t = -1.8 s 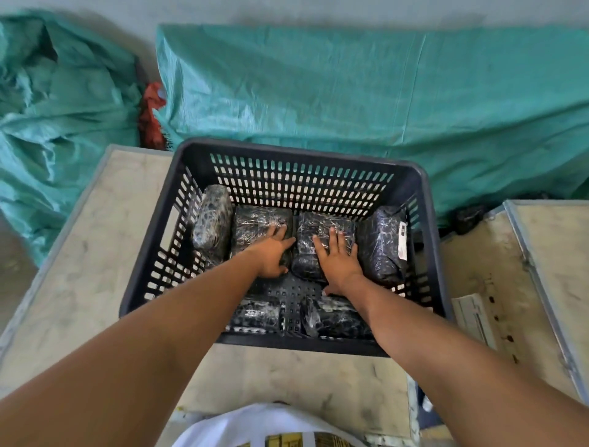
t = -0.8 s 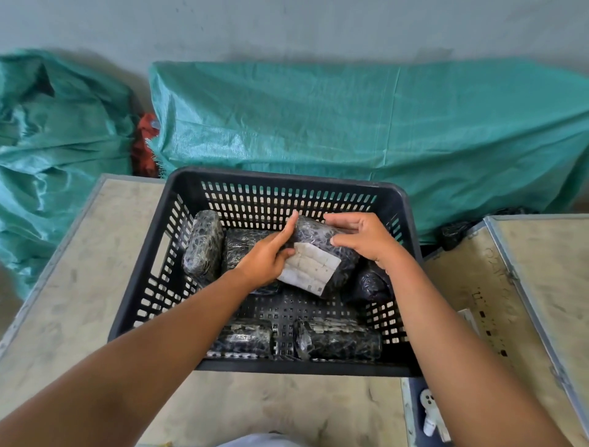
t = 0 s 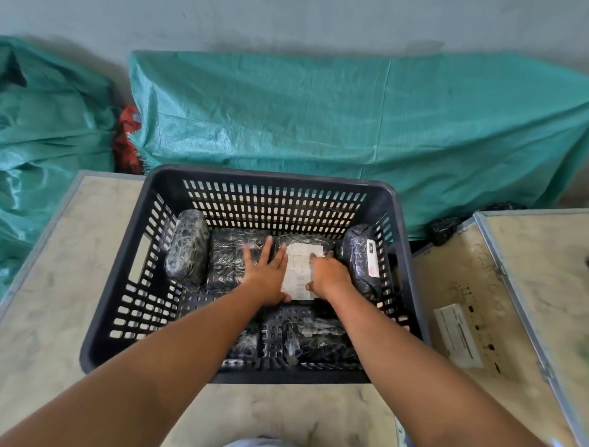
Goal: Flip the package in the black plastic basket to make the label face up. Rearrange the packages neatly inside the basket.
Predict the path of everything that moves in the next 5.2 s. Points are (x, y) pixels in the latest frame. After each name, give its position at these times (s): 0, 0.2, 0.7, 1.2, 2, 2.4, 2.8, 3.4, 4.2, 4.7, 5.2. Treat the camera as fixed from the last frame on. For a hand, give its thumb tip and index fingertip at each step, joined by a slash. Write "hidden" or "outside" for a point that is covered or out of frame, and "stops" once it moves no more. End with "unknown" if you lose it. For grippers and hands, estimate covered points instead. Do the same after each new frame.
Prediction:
black wrapped package with white label: (304, 267) (303, 266) (294, 305) (294, 305) (294, 305) (294, 305) hidden hidden hidden hidden hidden
black mailer package with red-printed label: (360, 260) (360, 260) (355, 269) (349, 270) (322, 236) (314, 248) (303, 259) (302, 256) (303, 288) stops
large plastic-wrapped black package: (321, 342) (321, 342) (321, 342) (321, 342) (321, 342) (321, 342) (321, 342) (321, 342) (323, 324) (316, 306) (328, 266)
left hand: (288, 295)/(286, 250) (289, 297)/(285, 253) (290, 297)/(284, 252) (322, 308)/(321, 241) (322, 259)/(313, 201) (303, 245)/(306, 212) (290, 265)/(287, 231) (291, 294)/(284, 241) (298, 341)/(315, 291) (308, 279)/(312, 240) (307, 244)/(280, 184)
right hand: (309, 285)/(314, 252) (308, 285)/(312, 256) (333, 275)/(348, 239) (339, 259)/(354, 227) (344, 209)/(348, 199) (317, 269)/(330, 225) (306, 307)/(320, 238) (314, 303)/(324, 247) (334, 310)/(323, 289) (343, 304)/(346, 282) (344, 280)/(356, 238)

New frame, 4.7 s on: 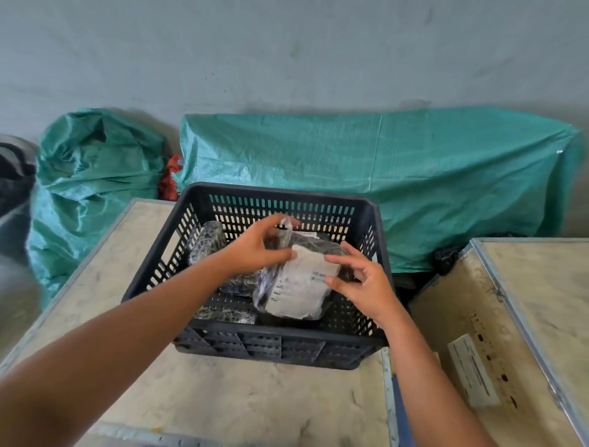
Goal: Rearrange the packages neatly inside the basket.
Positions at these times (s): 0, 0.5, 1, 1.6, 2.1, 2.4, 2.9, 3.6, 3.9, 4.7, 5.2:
large plastic-wrapped black package: (299, 277) (310, 246) (306, 245) (305, 251) stops
black bubble-wrapped package: (239, 279) (239, 279) (239, 279) (239, 279) (239, 279) (239, 279) (246, 264) (234, 258) (235, 265) (245, 236) (236, 243)
left hand: (294, 256)/(299, 227) (293, 226)/(275, 184) (297, 261)/(289, 223) (300, 265)/(293, 232) (285, 255)/(281, 223) (225, 234)/(231, 212) (178, 253)/(181, 222) (167, 252)/(180, 223) (168, 251)/(176, 230) (228, 249)/(231, 236) (224, 250)/(217, 224)
right hand: (324, 280)/(323, 258) (325, 262)/(334, 229) (310, 261)/(323, 227) (304, 272)/(324, 235) (302, 263)/(321, 231) (255, 241)/(268, 217) (234, 303)/(226, 263) (234, 270)/(224, 244) (237, 251)/(223, 237) (269, 195)/(265, 175) (239, 254)/(259, 219)

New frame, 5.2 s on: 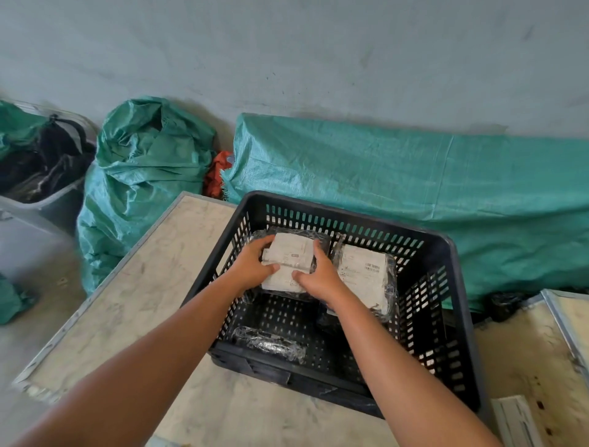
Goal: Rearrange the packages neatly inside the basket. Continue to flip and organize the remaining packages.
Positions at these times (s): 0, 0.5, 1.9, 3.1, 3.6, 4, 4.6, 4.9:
black bubble-wrapped package: (291, 263) (294, 272) (286, 301) stops
gray-black bubble-wrapped package: (255, 241) (255, 241) (240, 256) (274, 264) (287, 244) (289, 260) (288, 268) (289, 275)
left hand: (277, 267)/(272, 237) (280, 302)/(276, 254) (238, 251)/(241, 223) (253, 240)/(249, 200) (275, 246)/(282, 225) (279, 271)/(286, 244) (276, 303)/(280, 257) (281, 290)/(286, 261)
right hand: (292, 274)/(316, 238) (291, 291)/(310, 253) (259, 269)/(271, 245) (319, 263)/(312, 227) (326, 241)/(332, 208) (296, 278)/(312, 244) (295, 289)/(307, 260) (298, 274)/(297, 254)

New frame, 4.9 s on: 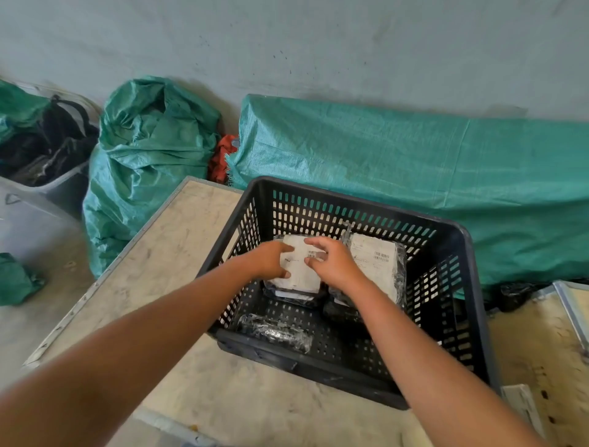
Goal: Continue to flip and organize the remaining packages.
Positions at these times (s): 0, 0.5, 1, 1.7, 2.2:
gray-black bubble-wrapped package: (298, 265) (297, 287) stops
shiny plastic-wrapped black package: (275, 333) (278, 333) (283, 316) (315, 250) (303, 248)
left hand: (288, 277)/(292, 248) (249, 336)/(275, 320) (267, 299)/(285, 286) (293, 260)/(295, 209) (288, 256)/(293, 214)
right hand: (305, 262)/(304, 241) (298, 335)/(281, 327) (297, 325)/(286, 296) (341, 232)/(336, 209) (309, 267)/(320, 216)

